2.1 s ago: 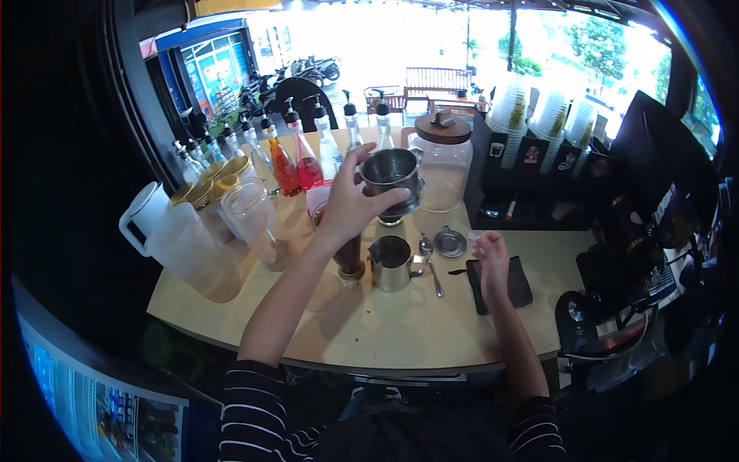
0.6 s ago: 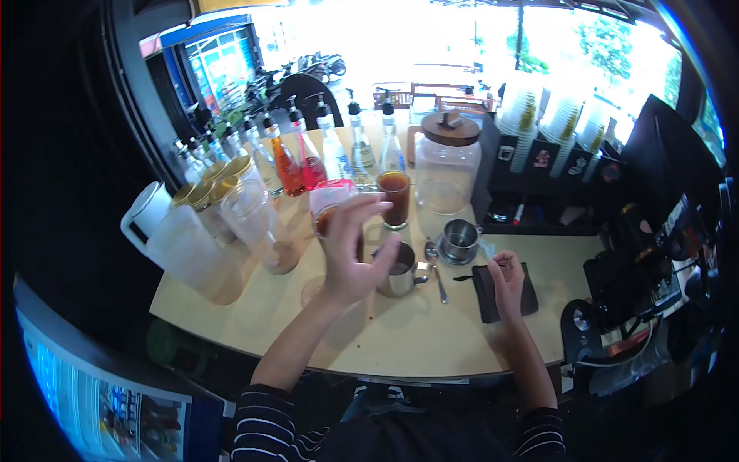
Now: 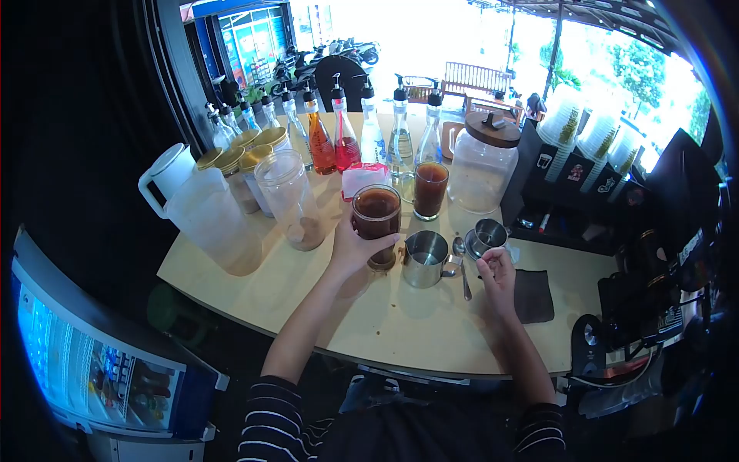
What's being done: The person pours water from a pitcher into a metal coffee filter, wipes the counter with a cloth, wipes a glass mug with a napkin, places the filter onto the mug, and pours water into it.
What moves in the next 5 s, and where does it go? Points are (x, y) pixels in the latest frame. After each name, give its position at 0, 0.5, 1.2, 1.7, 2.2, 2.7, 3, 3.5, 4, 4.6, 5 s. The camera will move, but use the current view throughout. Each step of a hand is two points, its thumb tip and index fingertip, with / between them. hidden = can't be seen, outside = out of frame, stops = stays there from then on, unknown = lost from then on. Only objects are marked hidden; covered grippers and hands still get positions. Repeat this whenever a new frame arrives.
tall glass of coffee: (378, 223) (381, 203) (391, 181) (384, 177) (381, 174) (381, 173) (381, 175) (381, 180) (381, 180) hidden hidden
left hand: (398, 239)/(370, 199) (400, 215)/(372, 180) (408, 188)/(384, 161) (402, 183)/(378, 159) (398, 180)/(374, 157) (398, 184)/(371, 157) (390, 186)/(358, 159) (376, 280)/(368, 255) (332, 439)/(323, 425) outside outside
right hand: (478, 262)/(483, 260) (476, 265)/(481, 263) (477, 265)/(484, 263) (476, 265)/(483, 263) (476, 264)/(483, 263) (474, 266)/(480, 262) (464, 273)/(469, 261) (478, 281)/(485, 273) (409, 433)/(415, 430) (385, 418)/(389, 414) outside/(325, 456)

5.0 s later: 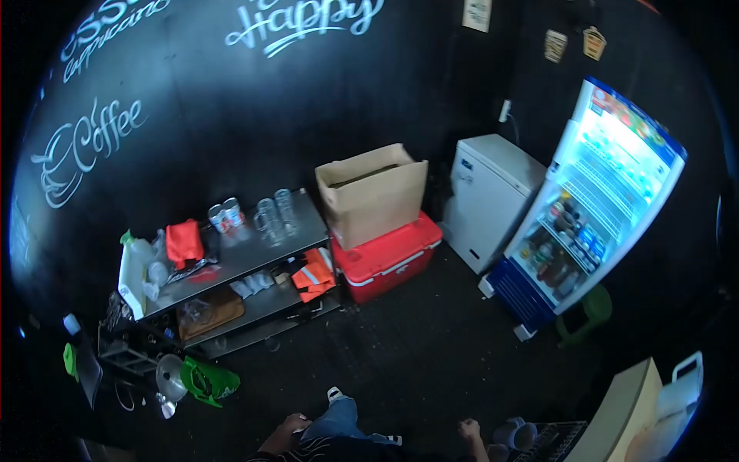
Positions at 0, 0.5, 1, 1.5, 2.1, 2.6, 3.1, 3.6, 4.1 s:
empty clear glass mug: (267, 216) (267, 216) (267, 216) (265, 215) (256, 202) (239, 197) (258, 200) (327, 212) (455, 367)
left hand: (314, 422)/(306, 419) (278, 379)/(275, 379) (260, 253)/(254, 248) (252, 228)/(243, 223) (247, 217)/(250, 219) (223, 192)/(227, 192) (238, 196)/(235, 205) (303, 186)/(301, 199) (450, 326)/(439, 338)
right hand: (457, 423)/(459, 424) (364, 367)/(367, 366) (295, 259)/(295, 253) (266, 214)/(256, 205) (256, 202)/(256, 188) (240, 208)/(241, 187) (244, 217)/(251, 203) (306, 220)/(332, 205) (419, 370)/(463, 378)

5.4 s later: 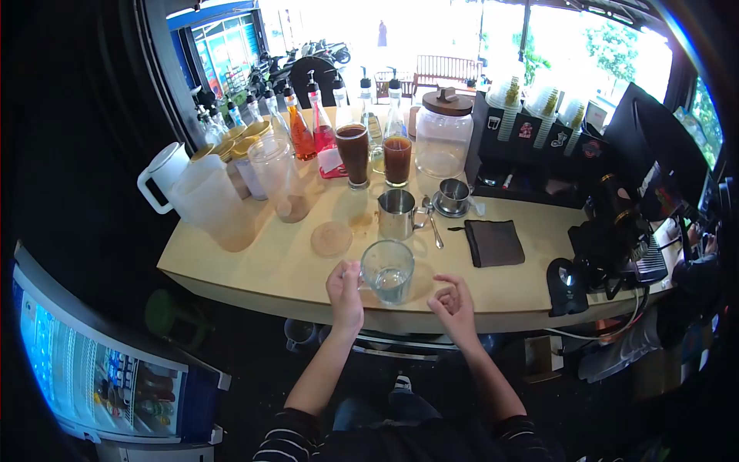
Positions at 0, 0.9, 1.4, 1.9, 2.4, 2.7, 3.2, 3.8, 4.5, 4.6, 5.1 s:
empty clear glass mug: (388, 271) (414, 240) (414, 240) (378, 234) (297, 240) (314, 230) (366, 223) (326, 230) (289, 240) (286, 243) (279, 247)
round clear plastic lid: (331, 239) (327, 236) (299, 227) stops
small steel pitcher: (396, 214) (396, 214) (396, 210) (394, 197) (330, 189) stops
dark grey cloth: (494, 243) (494, 243) (494, 243) (494, 243) (494, 243) (494, 243) (491, 240) (403, 244) (391, 204) (384, 203) (373, 213)
left hand: (354, 263)/(352, 281) (344, 246)/(317, 219) (357, 230)/(351, 218) (346, 222)/(349, 236) (265, 238)/(273, 248) (283, 223)/(287, 239) (334, 209)/(335, 225) (292, 220)/(296, 236) (257, 239)/(263, 252) (255, 241)/(260, 254) (247, 247)/(254, 258)
right hand: (425, 304)/(436, 277) (442, 223)/(441, 210) (418, 211)/(419, 216) (415, 198)/(414, 203) (344, 183)/(344, 189) (356, 195)/(359, 194) (485, 255)/(504, 237) (412, 254)/(411, 235) (392, 210)/(396, 199) (375, 211)/(378, 195) (366, 225)/(368, 206)

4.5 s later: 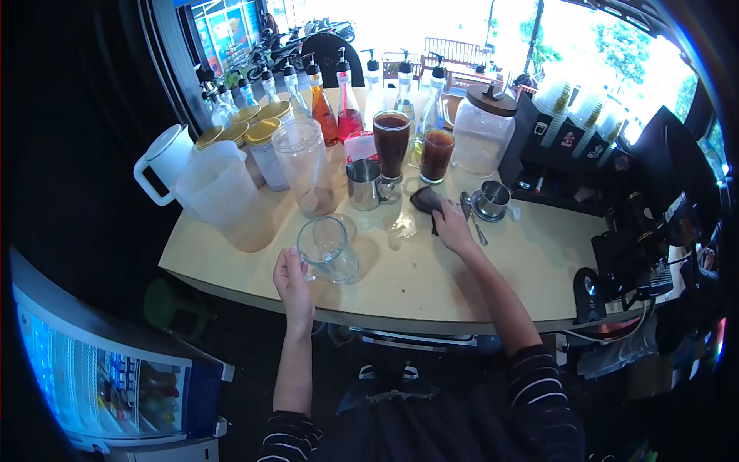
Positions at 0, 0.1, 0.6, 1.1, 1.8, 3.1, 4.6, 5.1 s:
empty clear glass mug: (328, 248) (325, 252) (316, 256) (319, 257) (329, 258) (423, 233) (429, 239) (427, 244)
dark grey cloth: (430, 203) (422, 202) (412, 213) (403, 236) (434, 211) (551, 259) (551, 266) (551, 266)
white paper napkin: (515, 213) (515, 213) (515, 213) (515, 213) (515, 213) (515, 213) (451, 211) (441, 204)
left hand: (291, 249)/(299, 265) (288, 251)/(296, 267) (278, 258)/(287, 271) (281, 256)/(290, 271) (291, 255)/(298, 273) (396, 215)/(394, 235) (409, 227)/(401, 241) (412, 230)/(402, 243)
right hand: (433, 211)/(435, 198) (414, 211)/(416, 193) (404, 226)/(407, 205) (398, 254)/(394, 230) (426, 224)/(436, 202) (541, 270)/(553, 253) (458, 231)/(453, 217) (454, 232)/(420, 212)

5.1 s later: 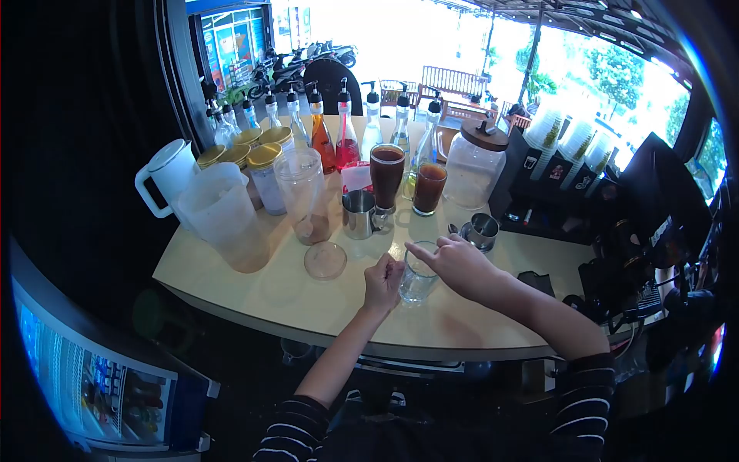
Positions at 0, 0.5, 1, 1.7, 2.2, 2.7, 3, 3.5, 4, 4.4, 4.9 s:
white paper napkin: (432, 237) (421, 230) (429, 245) (441, 270) (448, 273) (429, 268) (392, 283) (393, 282) (391, 292) (465, 233) (466, 238)
left hand: (403, 260)/(393, 273) (399, 261)/(395, 272) (394, 260)/(395, 265) (394, 263)/(395, 269) (446, 281)/(438, 256) (403, 275)/(401, 262) (393, 285)/(392, 265) (388, 284)/(390, 275) (387, 289)/(384, 269) (384, 275)/(361, 244) (431, 292)/(405, 257)
right hand: (443, 263)/(411, 244) (433, 236)/(436, 197) (413, 248)/(385, 211) (459, 276)/(451, 237) (456, 281)/(447, 252) (454, 263)/(450, 263) (408, 277)/(413, 264) (403, 290)/(417, 264) (390, 298)/(392, 276) (469, 233)/(471, 226) (442, 249)/(431, 235)

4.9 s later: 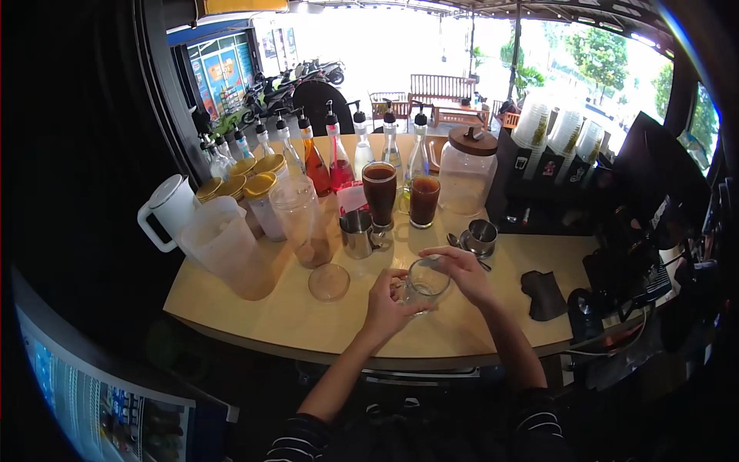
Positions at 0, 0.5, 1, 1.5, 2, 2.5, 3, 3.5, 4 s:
empty clear glass mug: (425, 283) (435, 281) (446, 290) (441, 282) (448, 286) (451, 295) (437, 300) (436, 295) (417, 272)
white paper napkin: (460, 249) (461, 253) (463, 257) (459, 254) (455, 249) (456, 253) (454, 270) (455, 244) (439, 244)
left hand: (433, 305)/(404, 272) (439, 305)/(421, 276) (456, 313)/(435, 292) (457, 300)/(434, 278) (443, 255)/(431, 272) (440, 263)/(426, 281) (422, 266)/(410, 280) (410, 266)/(403, 284) (389, 252)/(393, 268)
right hand: (439, 262)/(427, 249) (469, 286)/(447, 261) (487, 243)/(488, 208) (460, 289)/(442, 261) (462, 275)/(453, 258) (475, 256)/(474, 222) (469, 284)/(458, 256) (473, 250)/(470, 226) (439, 265)/(445, 248)

